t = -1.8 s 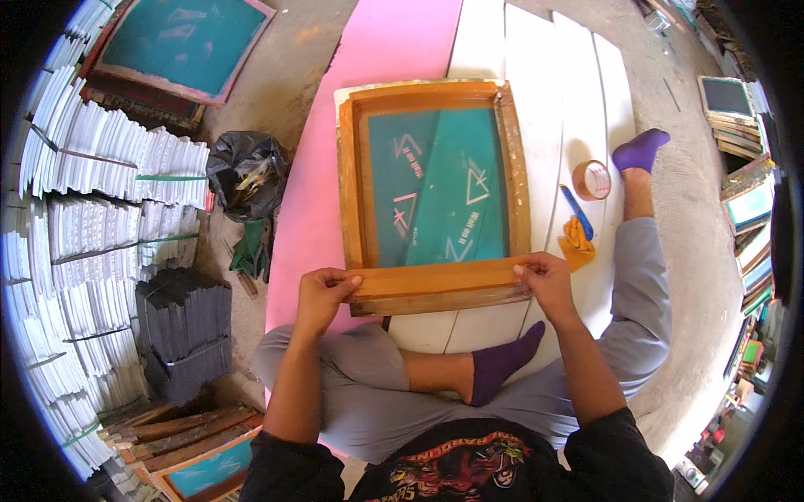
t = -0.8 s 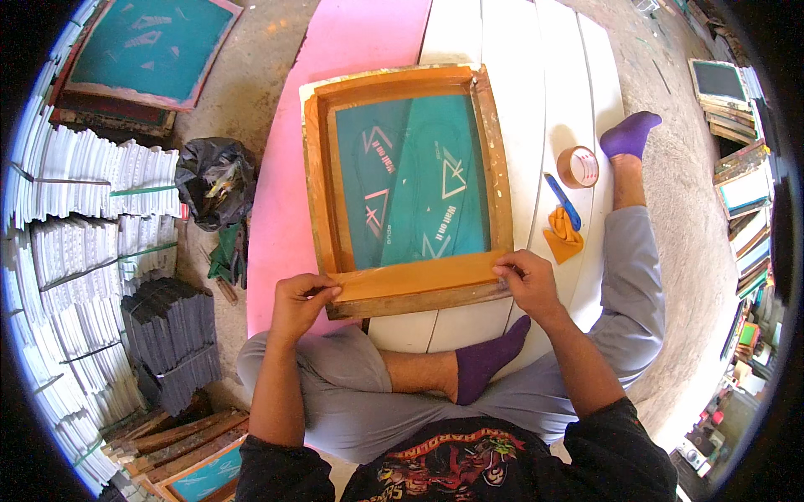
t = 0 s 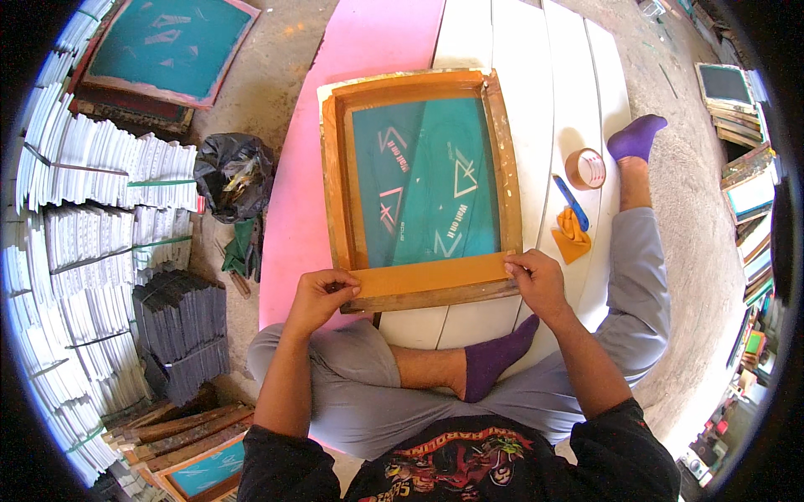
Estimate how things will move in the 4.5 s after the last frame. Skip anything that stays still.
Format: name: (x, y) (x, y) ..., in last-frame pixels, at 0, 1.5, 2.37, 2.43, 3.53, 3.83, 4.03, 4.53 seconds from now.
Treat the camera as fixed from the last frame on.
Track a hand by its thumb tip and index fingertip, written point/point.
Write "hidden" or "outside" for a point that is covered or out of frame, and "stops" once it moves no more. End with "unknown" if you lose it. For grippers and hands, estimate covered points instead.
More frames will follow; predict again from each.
left hand: (356, 291)/(355, 286) (353, 289)/(356, 282) (356, 299)/(358, 294) (356, 299)/(358, 294) (365, 313)/(358, 297) (365, 312)/(353, 298) (365, 310)/(350, 293) (361, 306)/(348, 291)
right hand: (511, 267)/(510, 261) (506, 269)/(505, 264) (501, 283)/(500, 279) (501, 283)/(500, 279) (497, 281)/(504, 282) (501, 282)/(501, 281) (501, 280)/(503, 279) (507, 278)/(512, 271)

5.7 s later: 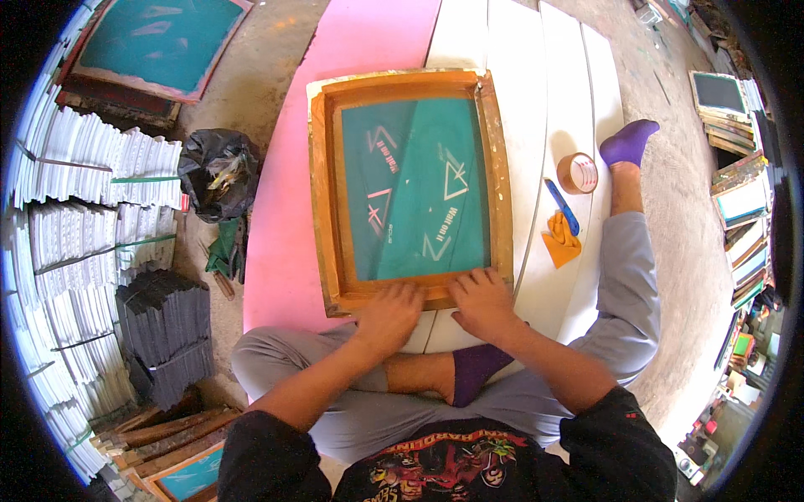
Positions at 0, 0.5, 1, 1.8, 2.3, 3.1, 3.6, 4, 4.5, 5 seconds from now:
wooden screen printing frame with green mesh: (412, 190) (412, 190) (408, 136) stops
strip of brown tape: (425, 287) (425, 285) (417, 222) (418, 228) stops
left hand: (409, 307)/(411, 297) (359, 309)/(362, 302) (358, 251)/(360, 227) (335, 249)/(345, 239) (340, 258)/(345, 241) (428, 208)/(403, 179) (435, 236)/(397, 192) (416, 236)/(388, 194) (405, 241)/(378, 198) (345, 233)/(311, 226)
right hand: (460, 308)/(456, 287) (478, 293)/(479, 286) (476, 238)/(473, 220) (494, 229)/(493, 225) (495, 238)/(490, 226) (450, 206)/(461, 168) (443, 241)/(451, 178) (442, 239)/(451, 177) unknown

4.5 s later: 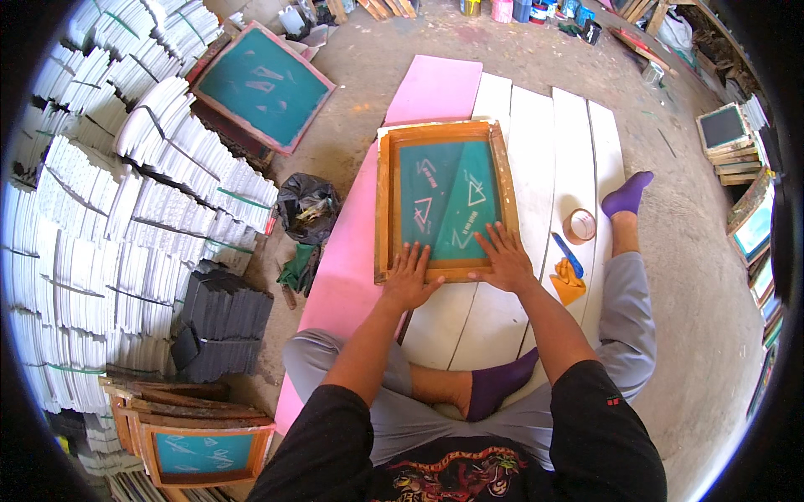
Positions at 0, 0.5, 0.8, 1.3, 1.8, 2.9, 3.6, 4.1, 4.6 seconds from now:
wooden screen printing frame with green mesh: (446, 201) (446, 201) (446, 201) (446, 201) (446, 201) (446, 201) (446, 201) (448, 202) (447, 238)
strip of brown tape: (451, 269) (451, 269) (451, 269) (451, 269) (451, 269) (451, 269) (451, 269) (444, 272) (404, 295)
left hand: (441, 279)/(423, 246) (396, 270)/(369, 264) (395, 276)/(377, 266) (387, 282)/(379, 259) (391, 283)/(393, 266) (418, 275)/(390, 235) (429, 286)/(410, 252) (385, 252)/(370, 246) (362, 249)/(347, 239)

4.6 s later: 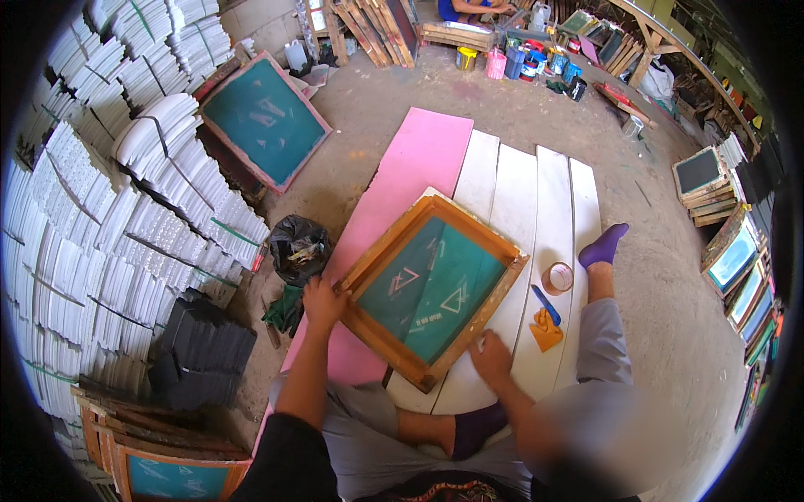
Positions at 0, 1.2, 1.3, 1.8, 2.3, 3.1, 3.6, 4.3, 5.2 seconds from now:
roll of brown packing tape: (557, 279) (557, 279) (557, 279) (557, 279) (557, 279) (557, 279) (557, 279) (523, 284) (485, 316)
strip of brown tape: (387, 341) (356, 284) (363, 288) (360, 289) (364, 283) (360, 282) (360, 280) (365, 290) (365, 290)
left hand: (347, 296)/(332, 284) (352, 321)/(340, 311) (355, 328)/(345, 319) (354, 326)/(337, 318) (357, 294)/(345, 280) (356, 297)/(344, 282) (359, 293)/(342, 276) (494, 314)/(481, 273) (487, 345)/(458, 275)
right hand: (466, 345)/(482, 333) (453, 354)/(463, 335) (457, 360)/(467, 341) (485, 314)/(493, 306) (364, 268)/(373, 247) (358, 253)/(363, 243) (462, 271)/(475, 258) (531, 310)/(533, 300) (504, 336)/(513, 309)

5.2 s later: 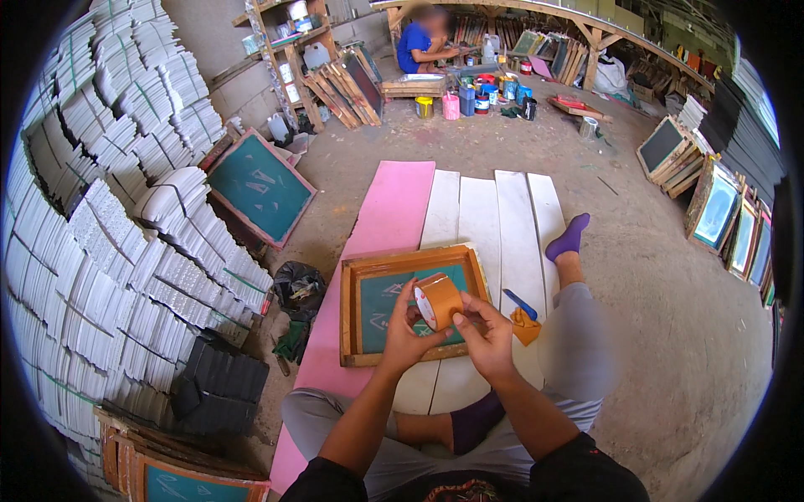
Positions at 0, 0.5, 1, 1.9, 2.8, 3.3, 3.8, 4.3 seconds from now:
roll of brown packing tape: (437, 302) (442, 304) (467, 350) (456, 338) (414, 304) (463, 329) (526, 340) (528, 344)
left hand: (451, 331)/(415, 278) (455, 330)/(424, 281) (454, 350)/(436, 317) (434, 326)/(426, 326) (372, 298)/(372, 302) (357, 332)/(358, 338) (357, 360)/(355, 366) (359, 364)/(357, 371)
right hand: (457, 317)/(462, 295) (460, 316)/(465, 309) (458, 336)/(465, 333) (443, 357)/(461, 324) (408, 332)/(405, 286) (460, 348)/(457, 318) (518, 359)/(522, 331) (521, 362)/(524, 336)

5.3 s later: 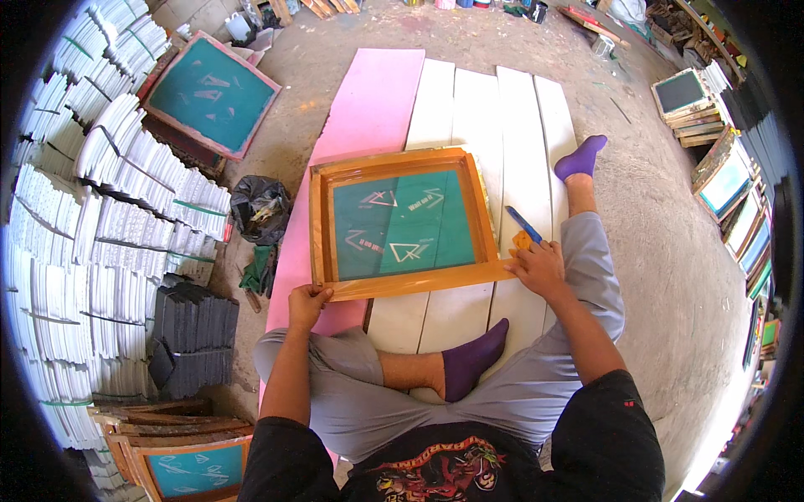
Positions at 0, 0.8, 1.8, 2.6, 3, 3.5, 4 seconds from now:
blue utility knife: (524, 225) (524, 225) (524, 225) (524, 225) (522, 221) (517, 262) (498, 279)
right hand: (510, 269)/(517, 254) (501, 267)/(518, 255) (498, 269)/(519, 253) (495, 268)/(510, 244) (522, 228)/(532, 219) (515, 270)/(524, 246) (498, 296)/(504, 272)

